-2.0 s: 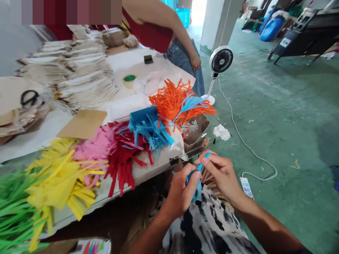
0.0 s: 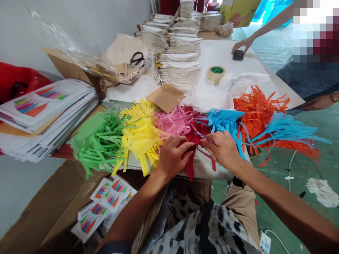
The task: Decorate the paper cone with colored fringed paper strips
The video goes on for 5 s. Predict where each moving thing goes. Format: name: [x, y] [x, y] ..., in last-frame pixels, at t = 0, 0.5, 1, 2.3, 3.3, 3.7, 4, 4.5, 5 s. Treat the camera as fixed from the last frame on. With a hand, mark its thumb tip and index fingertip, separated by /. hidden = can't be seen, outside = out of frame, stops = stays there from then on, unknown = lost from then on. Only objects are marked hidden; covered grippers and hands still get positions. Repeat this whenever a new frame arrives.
red fringed paper sheet: [194, 145] [198, 145] [205, 142] [195, 140] hidden hidden outside [280, 183] [257, 176]
left hand: [191, 148]/[194, 143] [193, 144]/[194, 143] [197, 144]/[197, 144] [190, 138]/[190, 135] [257, 150]/[250, 116] unknown
right hand: [204, 143]/[202, 143] [207, 147]/[203, 142] [327, 189]/[324, 184] [204, 133]/[203, 136] [334, 91]/outside unknown

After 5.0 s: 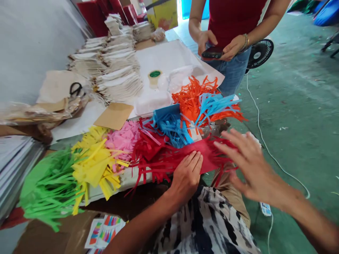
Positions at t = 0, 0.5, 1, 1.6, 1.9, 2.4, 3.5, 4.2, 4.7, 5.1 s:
black smartphone: [213, 54] [213, 54] [213, 54] [213, 54] [213, 54] [213, 54] [184, 112] [184, 109] [187, 110] [187, 110]
left hand: [200, 171]/[204, 157] [190, 164]/[191, 164] [188, 156]/[187, 157] [186, 153]/[182, 154] [185, 153]/[181, 155] [185, 155]/[181, 157] [176, 119]/[184, 124] [179, 121]/[183, 113] [183, 120]/[186, 114] [182, 120]/[186, 114]
right hand: [226, 169]/[214, 145] [213, 159]/[210, 161] [209, 154]/[212, 158] [209, 153]/[214, 158] [209, 153]/[213, 157] [210, 147]/[211, 148] [191, 125]/[198, 106] [195, 127]/[199, 111] stops

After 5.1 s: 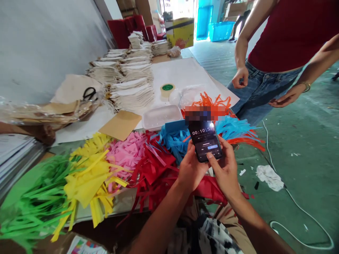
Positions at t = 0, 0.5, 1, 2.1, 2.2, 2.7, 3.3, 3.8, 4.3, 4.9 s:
red fringed paper sheet: [207, 188] [207, 188] [207, 188] [202, 187] [205, 193] [205, 193] [206, 189] [204, 189] [205, 187] [213, 190]
black smartphone: [204, 137] [206, 138] [210, 135] [193, 81] stops
left hand: [196, 144]/[200, 137] [198, 143]/[202, 137] [201, 140]/[208, 131] [193, 145]/[203, 137] [215, 177]/[213, 157] [187, 196]/[190, 197] [196, 196]/[192, 190] [192, 185]/[189, 190] [191, 183]/[189, 184] [208, 209]/[213, 196]
right hand: [209, 153]/[217, 137] [223, 143]/[214, 143] [227, 133]/[219, 143] [212, 189]/[215, 191] [215, 190]/[215, 192] [220, 191]/[219, 193] [221, 189]/[223, 193] [217, 184]/[223, 190] [214, 181]/[224, 188] [240, 195]/[228, 182]

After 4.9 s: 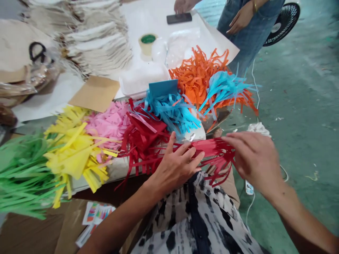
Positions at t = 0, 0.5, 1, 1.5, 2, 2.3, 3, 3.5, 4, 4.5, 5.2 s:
red fringed paper sheet: [204, 149] [202, 151] [201, 149] [200, 146] [194, 146] [193, 144] [200, 145] [201, 146] [199, 144] stops
left hand: [199, 166]/[204, 155] [189, 170]/[195, 161] [202, 168]/[205, 156] [193, 153]/[195, 154] [181, 147]/[179, 150] [182, 145]/[180, 145] [193, 157]/[200, 149] [195, 154]/[197, 151] [192, 149]/[190, 149] [183, 144]/[179, 147] [186, 150]/[191, 147]
right hand: [229, 150]/[218, 140] [217, 164]/[209, 156] [214, 158]/[204, 156] [209, 152]/[208, 151] [207, 142]/[212, 145] [205, 142]/[211, 145] [208, 157]/[202, 145] [210, 152]/[204, 148] [209, 145]/[209, 144] [208, 141]/[212, 143] [217, 150]/[208, 144]

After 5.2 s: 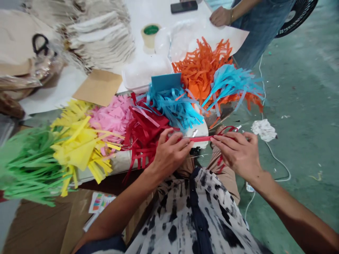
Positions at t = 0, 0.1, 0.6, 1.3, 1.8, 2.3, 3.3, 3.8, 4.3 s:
red fringed paper sheet: [200, 139] [199, 139] [202, 138] [199, 137] [197, 137] [199, 137] [207, 174] [216, 166] [211, 166]
left hand: [188, 145]/[193, 143] [180, 143]/[185, 144] [195, 141]/[196, 142] [192, 137]/[190, 140] [186, 137]/[182, 138] [194, 143]/[199, 139] [224, 178]/[212, 175] [234, 152]/[218, 146] [231, 152]/[215, 147]
right hand: [219, 146]/[210, 140] [221, 146]/[212, 140] [209, 141]/[209, 139] [206, 136]/[209, 136] [209, 134]/[212, 135] [204, 140]/[200, 139] [227, 162]/[222, 165] [229, 137]/[230, 148] [228, 123]/[225, 133]

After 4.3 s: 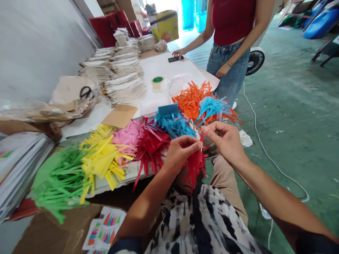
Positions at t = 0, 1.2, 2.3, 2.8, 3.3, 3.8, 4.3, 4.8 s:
red fringed paper sheet: [197, 157] [194, 162] [168, 178] [149, 170] [146, 157] [147, 155] [163, 148] [178, 151]
left hand: [206, 144]/[200, 146] [201, 153]/[202, 157] [177, 173]/[182, 175] [154, 160]/[159, 163] [150, 146]/[154, 150] [151, 141]/[156, 146] [171, 141]/[174, 144] [184, 146]/[187, 148]
right hand: [202, 128]/[204, 136] [234, 136]/[234, 132] [201, 126]/[206, 131] [169, 126]/[169, 124] [161, 107]/[160, 105] [160, 105]/[160, 105] [175, 134]/[177, 136] [184, 142]/[187, 146]

